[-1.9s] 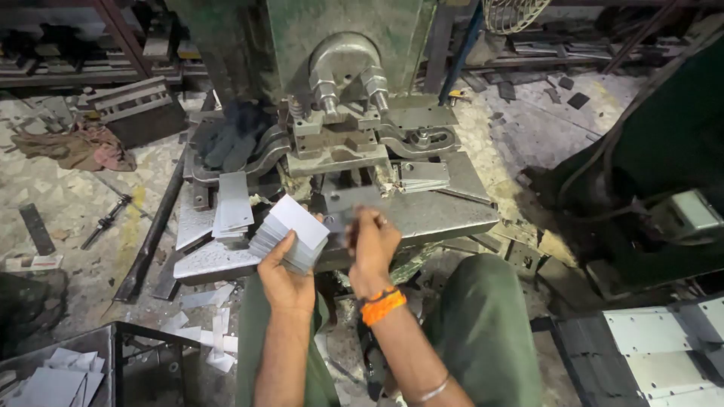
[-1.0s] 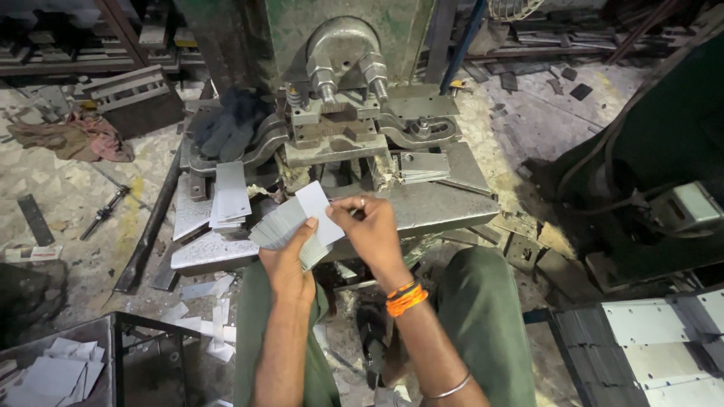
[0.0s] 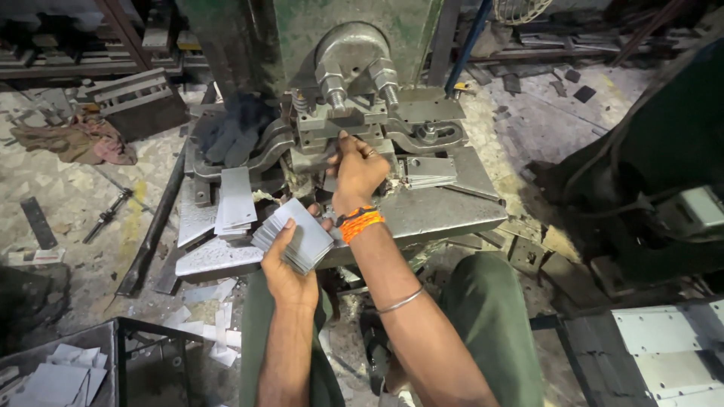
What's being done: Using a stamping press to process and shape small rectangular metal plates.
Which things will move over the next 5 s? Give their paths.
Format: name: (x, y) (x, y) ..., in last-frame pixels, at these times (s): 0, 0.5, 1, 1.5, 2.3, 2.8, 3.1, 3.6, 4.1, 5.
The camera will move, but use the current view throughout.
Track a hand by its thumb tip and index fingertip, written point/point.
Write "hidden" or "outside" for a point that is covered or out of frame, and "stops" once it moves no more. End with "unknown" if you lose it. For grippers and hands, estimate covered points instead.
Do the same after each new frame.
small rectangular metal plate: (345, 122) (346, 123) (348, 124) (355, 128) (352, 179) (355, 208) (356, 210) (345, 210) stops
small rectangular metal plate: (303, 232) (305, 231) (306, 232) (307, 231) (301, 226) (303, 225) (301, 223) (313, 226) (322, 219) (341, 158)
left hand: (289, 226)/(297, 207) (287, 226)/(296, 205) (279, 227)/(295, 206) (279, 228)/(297, 206) (273, 228)/(288, 203) (280, 235)/(289, 205) (285, 232)/(292, 200) (308, 232)/(303, 204) (313, 228)/(295, 209) (292, 220)/(298, 198)
right hand: (344, 132)/(340, 140) (343, 137)/(337, 143) (343, 136)/(336, 144) (344, 137)/(338, 141) (355, 189)/(351, 197) (356, 217)/(351, 225) (352, 216)/(351, 227) (354, 218)/(357, 225) (334, 220)/(340, 208) (343, 152)/(338, 150)

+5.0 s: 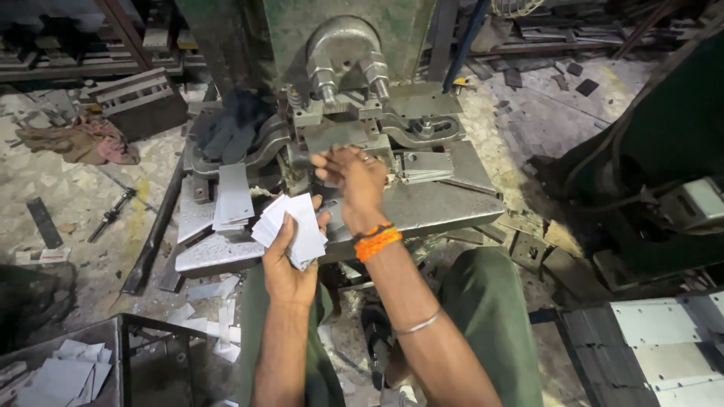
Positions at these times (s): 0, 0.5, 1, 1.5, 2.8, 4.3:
small rectangular metal plate: (336, 156) (342, 126) (345, 117) (341, 119) (348, 205) hidden
small rectangular metal plate: (303, 227) (303, 226) (301, 225) (308, 221) (310, 224) (343, 121)
left hand: (286, 219)/(292, 197) (290, 219)/(288, 200) (288, 218)/(290, 199) (293, 225)/(296, 197) (302, 225)/(296, 203) (309, 222)/(297, 209)
right hand: (337, 150)/(332, 148) (337, 130)/(340, 135) (342, 130)/(337, 138) (340, 132)/(335, 140) (357, 209)/(353, 220) (339, 134)/(336, 145)

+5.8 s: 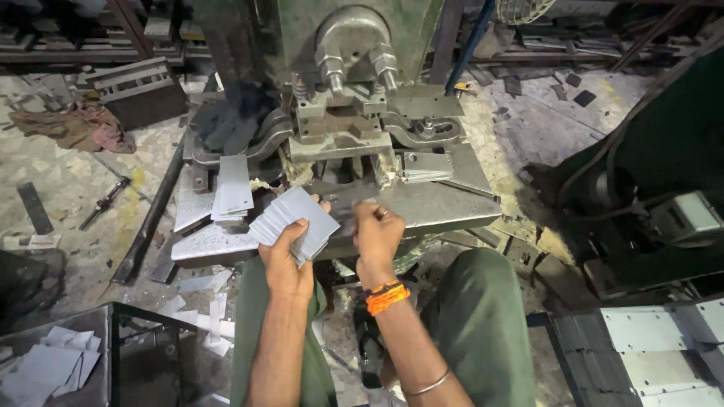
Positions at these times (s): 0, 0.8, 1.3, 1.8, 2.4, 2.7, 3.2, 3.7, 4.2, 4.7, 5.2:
small rectangular metal plate: (310, 218) (340, 147) (347, 116) (346, 117) (350, 121) (353, 124) (351, 199) hidden hidden hidden hidden
small rectangular metal plate: hidden (309, 220) (310, 218) (308, 218) (307, 217) (310, 215) (309, 212) (336, 183) (346, 121) (346, 112) (345, 114)
left hand: (302, 225)/(295, 198) (308, 220)/(298, 202) (307, 220)/(291, 206) (294, 222)/(290, 196) (272, 222)/(296, 198) (285, 229)/(299, 199) (310, 222)/(290, 197) (313, 218)/(298, 201) (291, 217)/(295, 197) (282, 217)/(297, 196) (276, 219)/(295, 197)
right hand: (359, 202)/(357, 214) (356, 158)/(350, 157) (342, 128)/(340, 133) (343, 130)/(336, 139) (342, 129)/(336, 137) (346, 128)/(346, 130) (359, 206)/(356, 214) (346, 188)/(343, 190) (335, 125)/(334, 131) (343, 127)/(339, 137) (342, 128)/(336, 134)

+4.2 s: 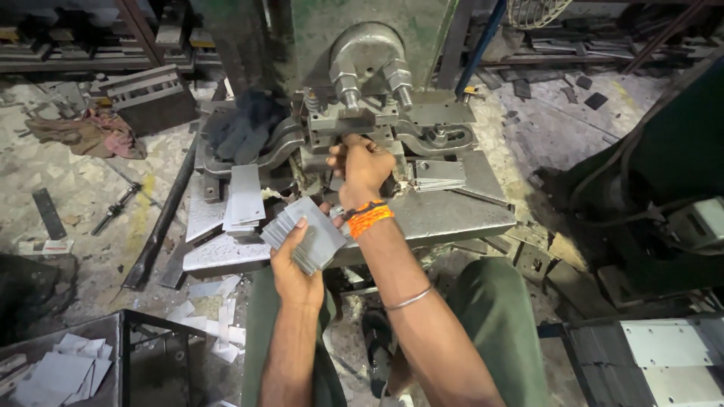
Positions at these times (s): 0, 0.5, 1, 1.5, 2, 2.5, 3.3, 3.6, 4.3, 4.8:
small rectangular metal plate: (356, 129) (357, 120) (356, 122) (361, 130) (367, 197) hidden hidden hidden hidden hidden
small rectangular metal plate: (316, 228) (315, 228) (316, 229) (314, 228) (317, 221) (333, 220) (360, 127) stops
left hand: (302, 225)/(305, 204) (293, 225)/(308, 203) (287, 226)/(306, 205) (286, 232)/(305, 202) (302, 227)/(303, 199) (328, 229)/(307, 210) (314, 228)/(307, 207) (312, 230)/(306, 207) (301, 230)/(311, 201) (295, 226)/(311, 212)
right hand: (346, 133)/(344, 139) (354, 135)/(349, 144) (353, 136)/(347, 142) (355, 136)/(351, 141) (373, 206)/(368, 208) (348, 208)/(351, 208) (355, 136)/(353, 139) (359, 132)/(355, 139) (356, 135)/(349, 147) (356, 135)/(348, 146)

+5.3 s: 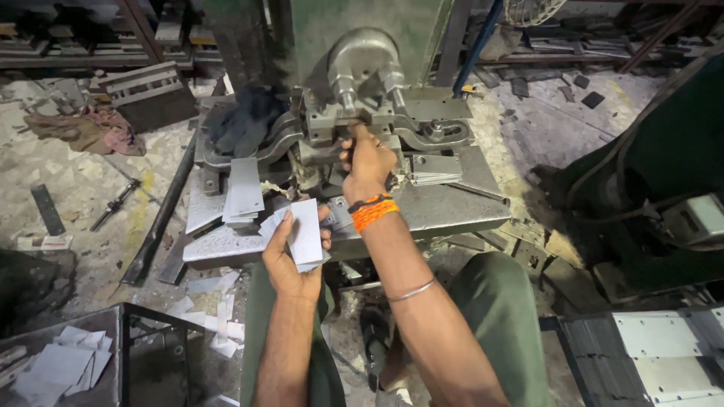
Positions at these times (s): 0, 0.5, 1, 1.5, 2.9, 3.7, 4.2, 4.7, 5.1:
fanned stack of metal plates: (297, 234) (295, 235) (316, 234) (360, 239) (316, 213) (318, 211) (314, 214) (308, 214) (308, 214)
small pile of punched metal plates: (339, 215) (339, 215) (352, 216) (403, 208) stops
small rectangular metal plate: (355, 124) (354, 206) hidden hidden hidden hidden hidden hidden hidden
small rectangular metal plate: hidden hidden hidden (370, 240) (319, 211) (319, 208) (317, 212) (358, 178) (343, 134)
left hand: (286, 217)/(304, 203) (296, 215)/(301, 214) (340, 230)/(334, 227) (379, 230)/(379, 216) (304, 228)/(307, 216) (294, 227)/(307, 191) (296, 240)/(302, 225) (302, 209)/(289, 192) (304, 218)/(301, 211)
right hand: (354, 127)/(353, 135) (363, 207)/(362, 221) (350, 226)/(346, 196) (402, 221)/(396, 194) (333, 235)/(344, 203) (320, 223)/(326, 203) (320, 236)/(310, 202) (361, 185)/(366, 187) (338, 136)/(335, 136)

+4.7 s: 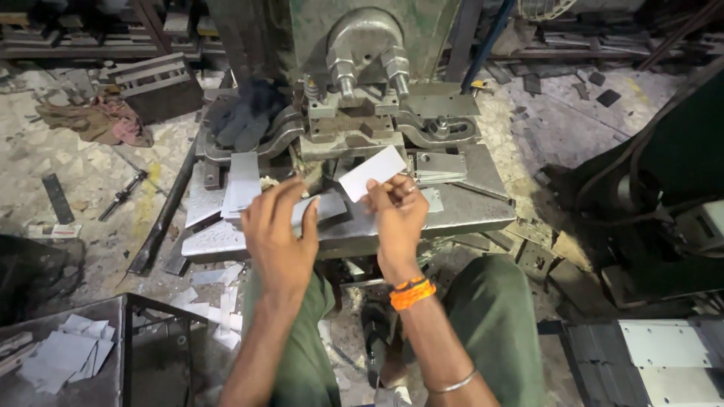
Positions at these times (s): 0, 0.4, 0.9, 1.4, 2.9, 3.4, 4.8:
small rectangular metal plate: (372, 173) (357, 127) (356, 115) (356, 113) (360, 120) (412, 202) (415, 201)
small rectangular metal plate: (319, 207) (319, 207) (319, 207) (319, 207) (319, 207) (319, 207) (358, 112)
left hand: (315, 204)/(302, 186) (317, 212)/(314, 206) (314, 215)/(311, 207) (308, 214)/(307, 206) (320, 225)/(309, 204) (306, 221)/(309, 206) (305, 206)/(306, 201)
right hand: (375, 180)/(380, 182) (352, 130)/(349, 129) (358, 120)/(352, 130) (355, 126)/(349, 138) (356, 125)/(355, 131) (417, 209)/(414, 217) (360, 120)/(356, 131)

